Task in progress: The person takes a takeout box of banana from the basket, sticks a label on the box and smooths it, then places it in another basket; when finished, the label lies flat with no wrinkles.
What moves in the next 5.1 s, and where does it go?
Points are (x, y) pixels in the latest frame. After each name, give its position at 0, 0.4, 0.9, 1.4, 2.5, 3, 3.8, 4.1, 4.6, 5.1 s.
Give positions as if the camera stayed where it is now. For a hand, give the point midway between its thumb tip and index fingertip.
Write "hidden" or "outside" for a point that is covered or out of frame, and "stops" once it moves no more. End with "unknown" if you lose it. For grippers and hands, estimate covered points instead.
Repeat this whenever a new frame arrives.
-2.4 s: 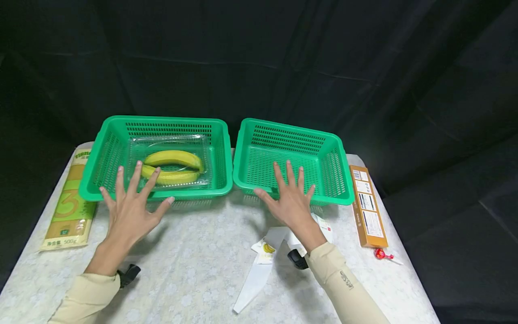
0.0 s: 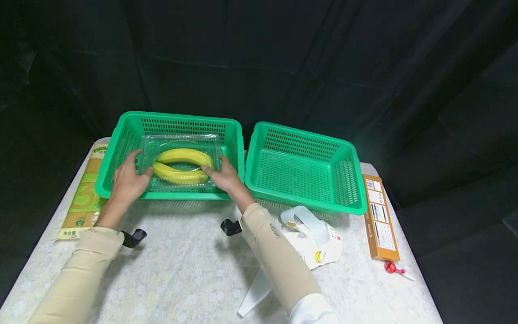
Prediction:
left hand: (160, 157) (161, 158) (161, 157) (161, 154) (164, 150) (168, 148) (163, 146) (167, 148) stops

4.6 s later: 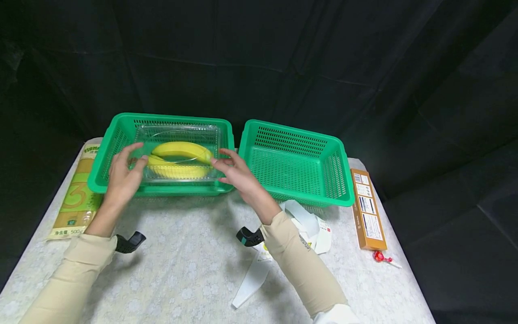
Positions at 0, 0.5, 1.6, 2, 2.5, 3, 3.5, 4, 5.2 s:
clear plastic box of bananas: (178, 154) (178, 154) (178, 154) (177, 156) (178, 156) (178, 157) (178, 157) (178, 157) (177, 166)
right hand: (227, 155) (228, 155) (229, 157) (230, 158) (230, 159) (230, 160) (230, 159) (230, 160) (232, 169)

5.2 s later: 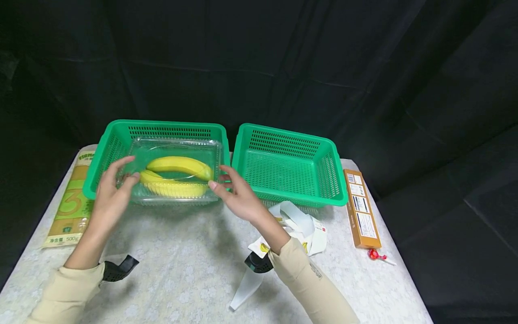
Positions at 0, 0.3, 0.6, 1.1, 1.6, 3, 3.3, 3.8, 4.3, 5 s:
clear plastic box of bananas: (172, 170) (175, 173) (177, 175) (179, 179) (183, 184) (191, 204) (190, 206) (190, 209) (191, 213) (192, 217)
left hand: (151, 163) (151, 165) (152, 168) (147, 170) (149, 177) (159, 191) (158, 191) (157, 194) (157, 197) (159, 201)
right hand: (227, 172) (229, 175) (231, 178) (233, 185) (241, 187) (250, 198) (249, 199) (249, 202) (250, 206) (251, 210)

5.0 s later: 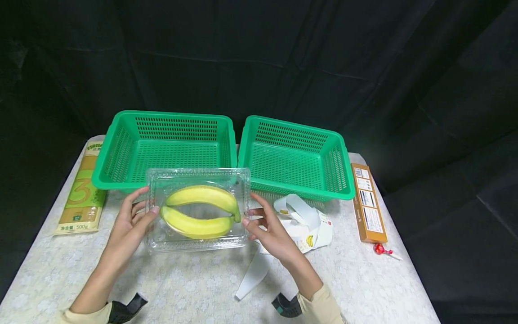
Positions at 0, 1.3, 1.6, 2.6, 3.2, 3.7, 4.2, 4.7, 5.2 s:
clear plastic box of bananas: (198, 209) (200, 216) (201, 220) (202, 224) (204, 228) (204, 228) (204, 227) (204, 225) (205, 221)
left hand: (166, 193) (169, 199) (172, 205) (176, 210) (179, 215) (180, 215) (180, 213) (180, 211) (179, 208)
right hand: (257, 203) (258, 211) (257, 217) (258, 221) (257, 225) (256, 226) (256, 223) (256, 220) (256, 216)

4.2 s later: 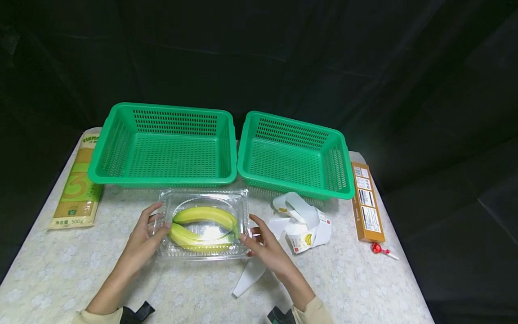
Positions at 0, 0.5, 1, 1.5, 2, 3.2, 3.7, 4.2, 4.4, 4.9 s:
left hand: (179, 210) (178, 208) (177, 205) (178, 204) (178, 204) (176, 202) (171, 198) (178, 196) (212, 216) (266, 270)
right hand: (255, 221) (255, 218) (255, 214) (255, 213) (254, 213) (271, 216) (270, 238) (271, 239) (272, 239) (270, 244)

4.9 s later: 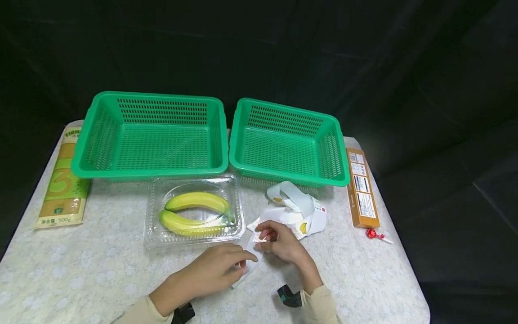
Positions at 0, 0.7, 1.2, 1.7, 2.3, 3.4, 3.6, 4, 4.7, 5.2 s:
white banana label sticker: (259, 234) (259, 235) (259, 235) (258, 235) (258, 233) (258, 229) (258, 228) (258, 227) (258, 226) (262, 223)
right hand: (265, 235) (267, 239) (266, 238) (267, 239) (267, 235) (268, 228) (268, 228) (269, 227) (271, 223) (275, 217)

